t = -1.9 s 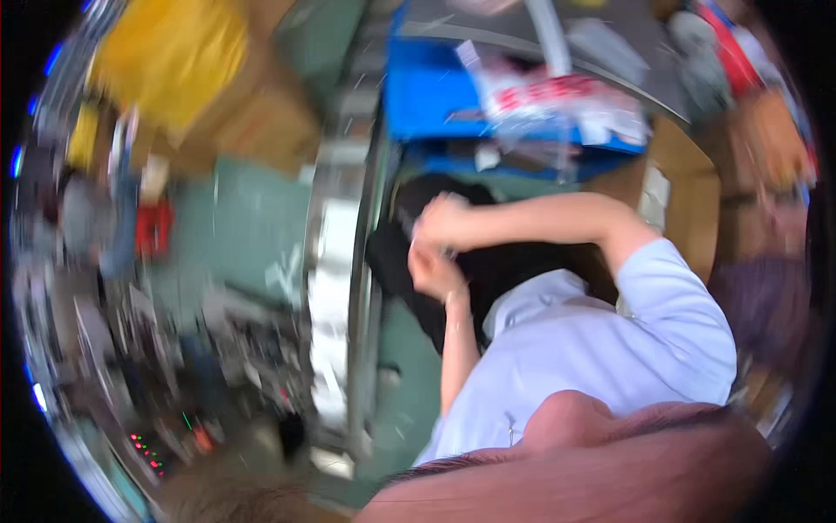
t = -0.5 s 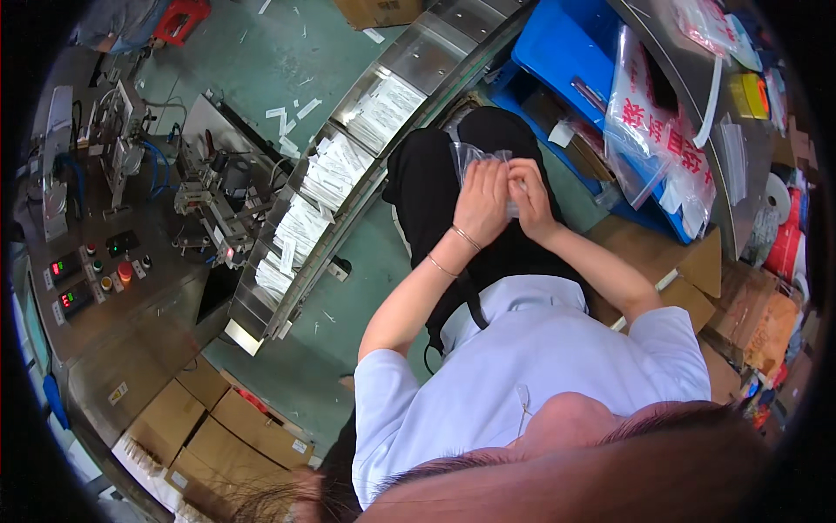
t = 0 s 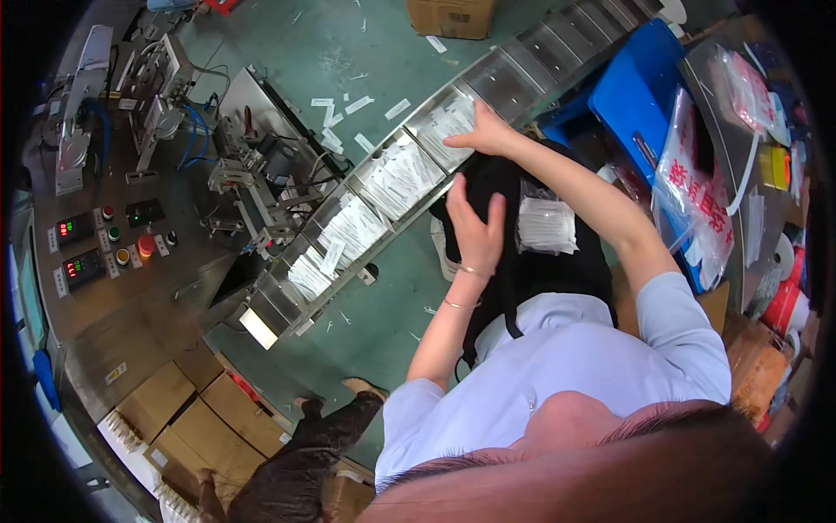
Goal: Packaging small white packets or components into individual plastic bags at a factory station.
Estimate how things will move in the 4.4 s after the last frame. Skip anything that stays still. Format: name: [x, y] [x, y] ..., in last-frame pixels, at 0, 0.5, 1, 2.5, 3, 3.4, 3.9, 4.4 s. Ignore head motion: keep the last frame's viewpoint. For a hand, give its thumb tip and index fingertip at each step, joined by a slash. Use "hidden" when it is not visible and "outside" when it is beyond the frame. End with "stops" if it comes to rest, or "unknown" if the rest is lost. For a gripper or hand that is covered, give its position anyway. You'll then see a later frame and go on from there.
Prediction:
clear zip bag with white packets: [546, 222] [546, 222] [546, 222] [546, 222] [546, 222] [546, 222] [527, 207] [522, 214]
bundle of white packets: [444, 131] [439, 142] [436, 140] [566, 157] [577, 179] [576, 165] [581, 232] [548, 228]
left hand: [509, 201]/[473, 176] [443, 165]/[425, 161] [453, 159]/[426, 156] [530, 151]/[527, 148] [548, 149]/[556, 147] [527, 142]/[551, 137] [540, 230]/[534, 228] [528, 233]/[528, 233]
right hand: [450, 140]/[473, 106] [426, 152]/[446, 141] [429, 157]/[428, 151] [544, 181]/[555, 141] [546, 204]/[559, 154] [549, 188]/[555, 149] [571, 251]/[567, 222] [549, 233]/[547, 214]

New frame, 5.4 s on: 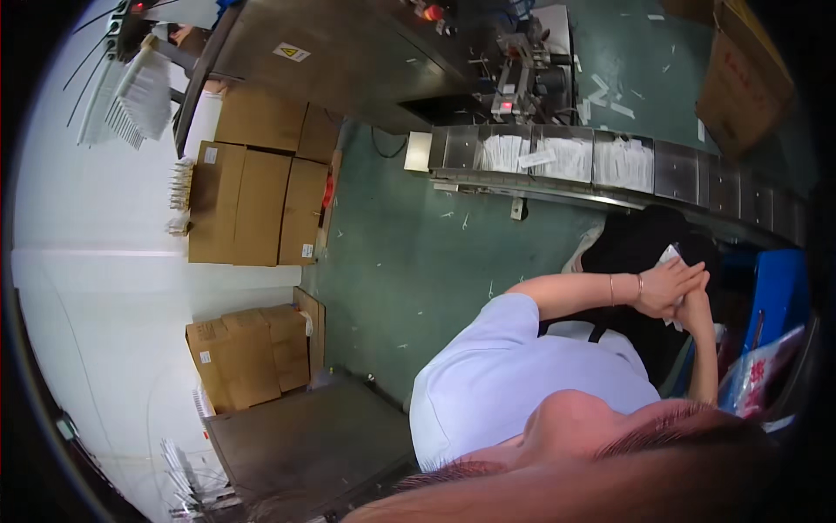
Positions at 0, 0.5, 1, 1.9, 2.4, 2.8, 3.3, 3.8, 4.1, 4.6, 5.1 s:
clear zip bag with white packets: [671, 268] [674, 288] [670, 283] [666, 298] [659, 302] [668, 303] [670, 296] [674, 292] [669, 289] [675, 277] [674, 276]
bundle of white packets: [676, 295] [679, 299] [670, 286] [665, 297] [659, 299] [664, 304] [665, 301] [667, 302] hidden hidden hidden
left hand: [677, 306]/[700, 281] [675, 293]/[688, 281] [661, 293]/[686, 260] [659, 320]/[681, 281] [667, 319]/[671, 275] [668, 305]/[675, 277] [656, 288]/[659, 284] [662, 290]/[663, 291] [659, 314]/[662, 315] [664, 293]/[663, 295] [673, 294]/[674, 294]
right hand: [672, 305]/[688, 269] [675, 299]/[689, 293] [684, 286]/[686, 280] [656, 305]/[684, 288] [677, 306]/[672, 309] [684, 314]/[680, 321] [645, 314]/[649, 310] [652, 323]/[655, 316] [644, 329]/[646, 325] [658, 292]/[660, 293] [663, 312]/[669, 307]

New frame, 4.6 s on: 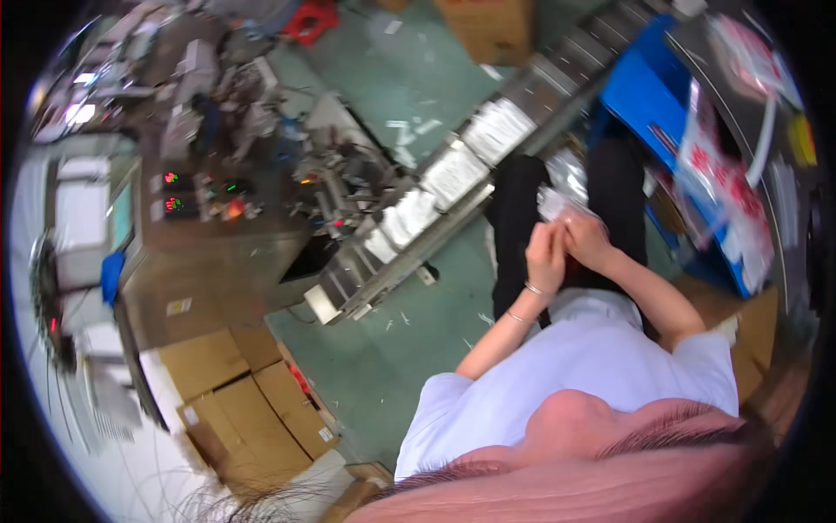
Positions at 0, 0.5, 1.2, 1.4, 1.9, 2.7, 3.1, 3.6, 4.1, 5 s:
clear zip bag with white packets: [559, 207] [559, 205] [576, 217] [579, 221] [582, 220] [571, 206] [572, 202] [572, 203] [577, 200] [573, 208]
left hand: [561, 227]/[563, 229] [570, 218]/[572, 217] [575, 228]/[577, 230] [558, 212]/[562, 216] [575, 185]/[572, 183] [566, 168]/[568, 166] [549, 185]/[547, 183] [582, 241]/[587, 247] [585, 225]/[596, 222] [584, 237]/[595, 231]
right hand: [561, 229]/[565, 226] [581, 234]/[582, 226] [591, 257]/[588, 253] [586, 258]/[589, 251] [596, 262]/[595, 254] [580, 243]/[580, 239] [582, 242]/[586, 238] [584, 229]/[590, 216] [587, 222]/[593, 205] [587, 221]/[591, 205]

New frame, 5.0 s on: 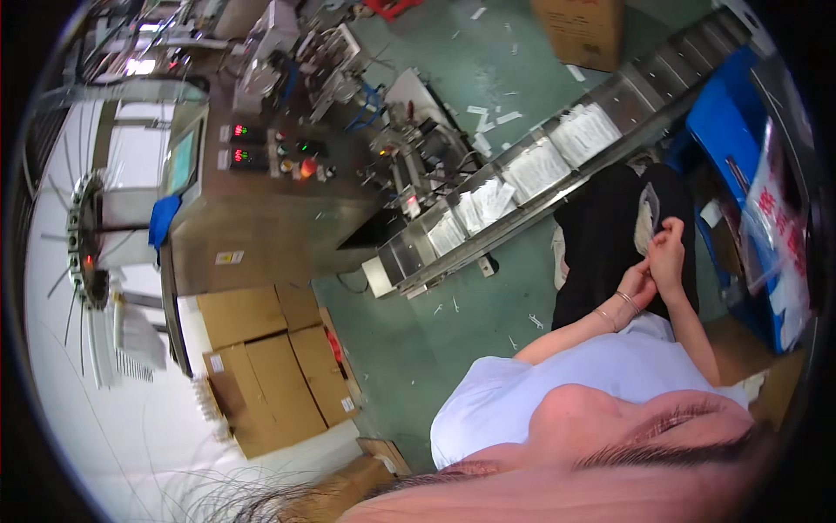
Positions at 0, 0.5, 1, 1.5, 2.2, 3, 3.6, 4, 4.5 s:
clear zip bag with white packets: [647, 220] [643, 221] [648, 224] [666, 216] [702, 232] hidden hidden hidden hidden
left hand: [652, 251]/[663, 247] [648, 255]/[653, 261] [655, 261]/[657, 271] [640, 185]/[637, 176] [692, 220]/[687, 199] [692, 216]/[692, 212] [613, 240]/[608, 245] [599, 242]/[583, 241] [614, 227]/[605, 217]
right hand: [659, 236]/[665, 220] [652, 201]/[663, 185] [659, 183]/[674, 170] [700, 226]/[716, 210] [699, 252]/[736, 231] [660, 414]/[667, 425] [715, 378]/[725, 391] [729, 367]/[747, 362] [616, 210]/[620, 207]

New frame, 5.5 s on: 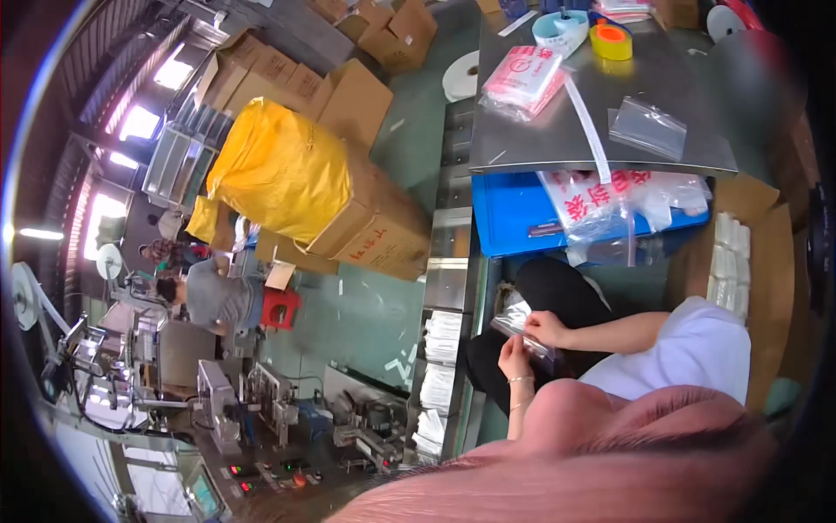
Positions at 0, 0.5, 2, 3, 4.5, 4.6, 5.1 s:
empty clear zip bag: [522, 336] [521, 327] [514, 343] [505, 342] stops
bundle of white packets: [444, 336] [444, 336] [451, 327] [448, 288] [525, 213] [524, 227] [545, 317]
left hand: [518, 332]/[519, 330] [524, 321]/[527, 328] [517, 343]/[520, 352] [422, 300]/[436, 288] [499, 221]/[514, 205] [500, 237]/[514, 220] [529, 332]/[535, 320]
right hand: [526, 326]/[528, 326] [528, 334]/[532, 329] [460, 335]/[452, 301] [455, 302]/[444, 276] [524, 235]/[520, 192] [526, 249]/[519, 208] [549, 340]/[531, 299]

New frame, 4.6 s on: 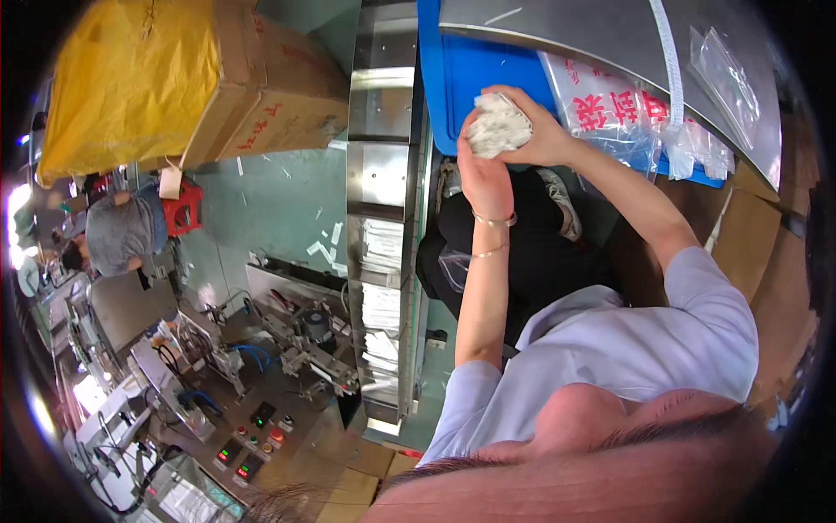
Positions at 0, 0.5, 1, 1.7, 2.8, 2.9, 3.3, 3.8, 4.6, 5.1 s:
bundle of white packets: [498, 126] [518, 250] [516, 256] [500, 236] [501, 225] [501, 226] [512, 237] [512, 226] [432, 278] [484, 243]
left hand: [459, 139]/[481, 110] [498, 270]/[505, 253] [508, 254]/[508, 248] [468, 260]/[467, 251] unknown
right hand: [497, 157]/[489, 92] [520, 274]/[500, 225] [519, 279]/[494, 228] [504, 260]/[488, 216] [503, 252]/[487, 212] [504, 254]/[490, 213] [507, 254]/[493, 222] [511, 247]/[496, 207] [401, 279]/[396, 235] [464, 258]/[460, 211]

